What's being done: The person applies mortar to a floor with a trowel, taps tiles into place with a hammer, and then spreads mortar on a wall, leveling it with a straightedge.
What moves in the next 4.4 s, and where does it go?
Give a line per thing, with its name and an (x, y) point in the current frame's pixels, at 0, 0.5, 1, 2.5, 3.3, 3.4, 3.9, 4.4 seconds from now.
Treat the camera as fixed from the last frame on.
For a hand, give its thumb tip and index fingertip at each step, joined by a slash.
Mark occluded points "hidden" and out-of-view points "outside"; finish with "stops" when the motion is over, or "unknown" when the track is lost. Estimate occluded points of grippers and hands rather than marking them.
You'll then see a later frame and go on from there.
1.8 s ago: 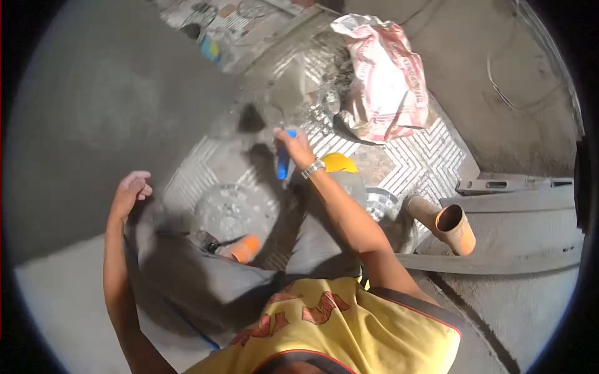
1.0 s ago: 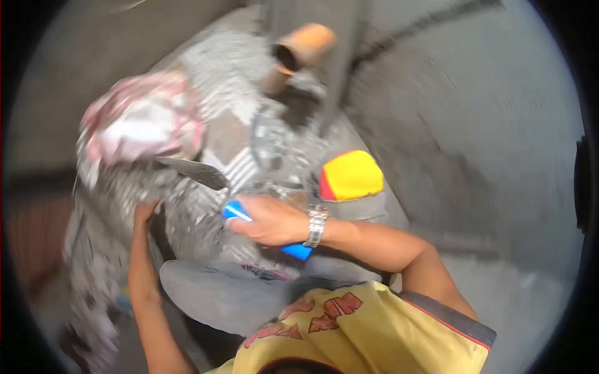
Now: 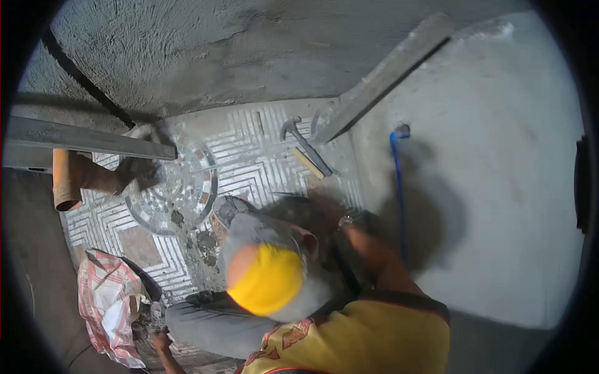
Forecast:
claw hammer and wooden-handled tool: (306, 152) (306, 152) hidden (304, 152) (232, 176) (199, 200) (164, 262) (170, 255)
cement-stained wooden plank: (384, 79) (364, 72) hidden hidden (16, 194) stops
left hand: (162, 324)/(165, 328) (159, 271)/(157, 263) unknown
right hand: (322, 220)/(323, 211) (328, 122)/(331, 115) unknown

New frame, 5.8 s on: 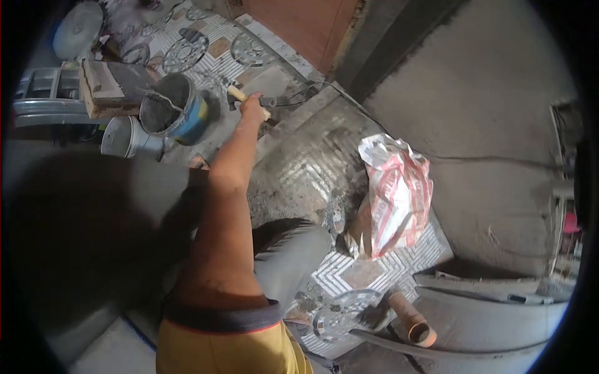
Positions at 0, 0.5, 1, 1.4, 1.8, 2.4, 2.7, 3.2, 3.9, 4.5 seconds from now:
trowel with blue handle: hidden hidden hidden hidden hidden (242, 347) (246, 354) (268, 360) (296, 363) (275, 370)
claw hammer and wooden-handled tool: (243, 97) (230, 110) (220, 120) (231, 138) hidden hidden hidden hidden hidden hidden

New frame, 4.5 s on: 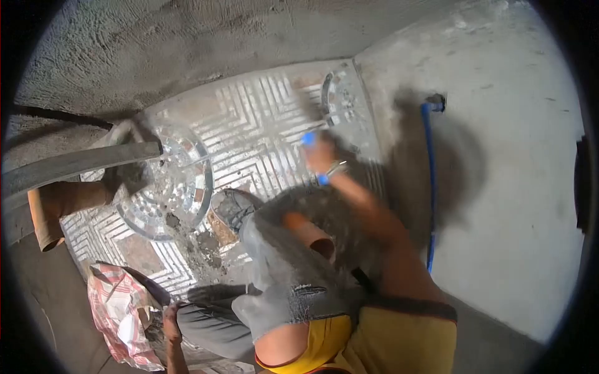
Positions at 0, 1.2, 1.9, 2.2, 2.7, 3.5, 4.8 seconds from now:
trowel with blue handle: (310, 131) (354, 156) (371, 210) (339, 183) (330, 160) (325, 212) (353, 222)
right hand: (305, 147)/(314, 136) (343, 168)/(348, 170) (358, 224)/(363, 214) (328, 198)/(333, 192) (322, 168)/(324, 177) (327, 229)/(335, 223) (352, 231)/(356, 220)

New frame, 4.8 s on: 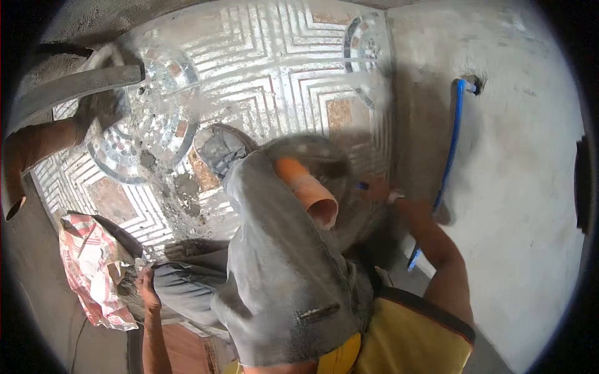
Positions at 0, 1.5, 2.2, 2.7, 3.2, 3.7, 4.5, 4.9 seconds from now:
trowel with blue handle: (354, 183) (276, 102) (311, 50) (191, 93) (178, 126) (142, 140) (247, 119) (244, 109)
left hand: (146, 273)/(152, 267) (150, 280)/(154, 276) (151, 282)/(156, 280) (150, 280)/(157, 279) (150, 283)/(156, 276) (152, 280)/(153, 275) (256, 363)/(248, 357) (317, 345)/(304, 348)
right hand: (352, 193)/(357, 181) (277, 106)/(290, 116) (307, 34)/(307, 46) (189, 109)/(210, 103) (184, 151)/(200, 126) (152, 143)/(151, 108) (228, 101)/(224, 106) (229, 98)/(217, 103)

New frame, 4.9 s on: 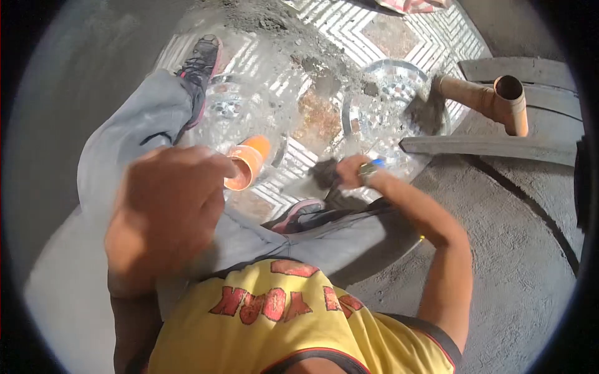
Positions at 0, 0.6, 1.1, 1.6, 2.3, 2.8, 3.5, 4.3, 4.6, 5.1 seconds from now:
trowel with blue handle: (329, 178) (309, 149) (247, 117) (245, 128) (291, 116) (287, 102) (253, 91) (239, 107) (300, 90) (313, 147)
left hand: (209, 184)/(223, 173) (235, 261)/(230, 254) (192, 247)/(194, 227) (194, 253)/(195, 233) (201, 247)/(199, 228) (208, 239)/(205, 219) (199, 249)/(191, 231) (224, 261)/(226, 250) (204, 244)/(198, 240) (182, 82)/(200, 61)
right hand: (344, 180)/(347, 169) (322, 153)/(331, 146) (252, 114)/(254, 108) (247, 117)/(248, 115) (309, 113)/(310, 103) (298, 98)/(305, 98) (257, 84)/(255, 81) (256, 101)/(265, 94) (318, 92)/(327, 88) (329, 143)/(333, 132)

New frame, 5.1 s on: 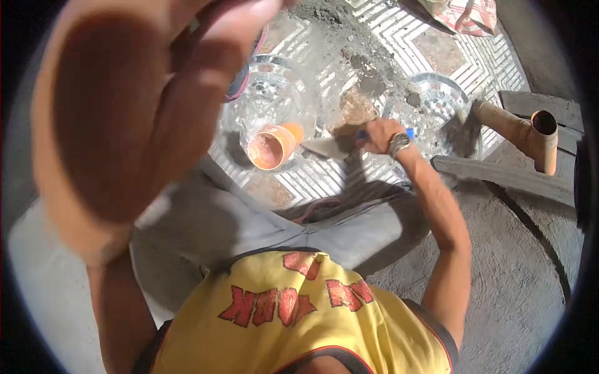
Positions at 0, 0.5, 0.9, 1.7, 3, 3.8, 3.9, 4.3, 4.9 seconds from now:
trowel with blue handle: (348, 144) (347, 105) (341, 96) (329, 115) (306, 107) (389, 86) (361, 120) (371, 49) (406, 100)
left hand: (265, 5)/outside (248, 6)/(258, 5) outside outside outside outside outside outside (407, 193)/(421, 186)
right hand: (365, 143)/(370, 133) (367, 104)/(375, 100) (361, 94)/(371, 85) (352, 112)/(356, 105) (332, 105)/(336, 96) (404, 97)/(412, 95) (382, 127)/(391, 122) (384, 60)/(393, 67) (382, 115)/(380, 117)

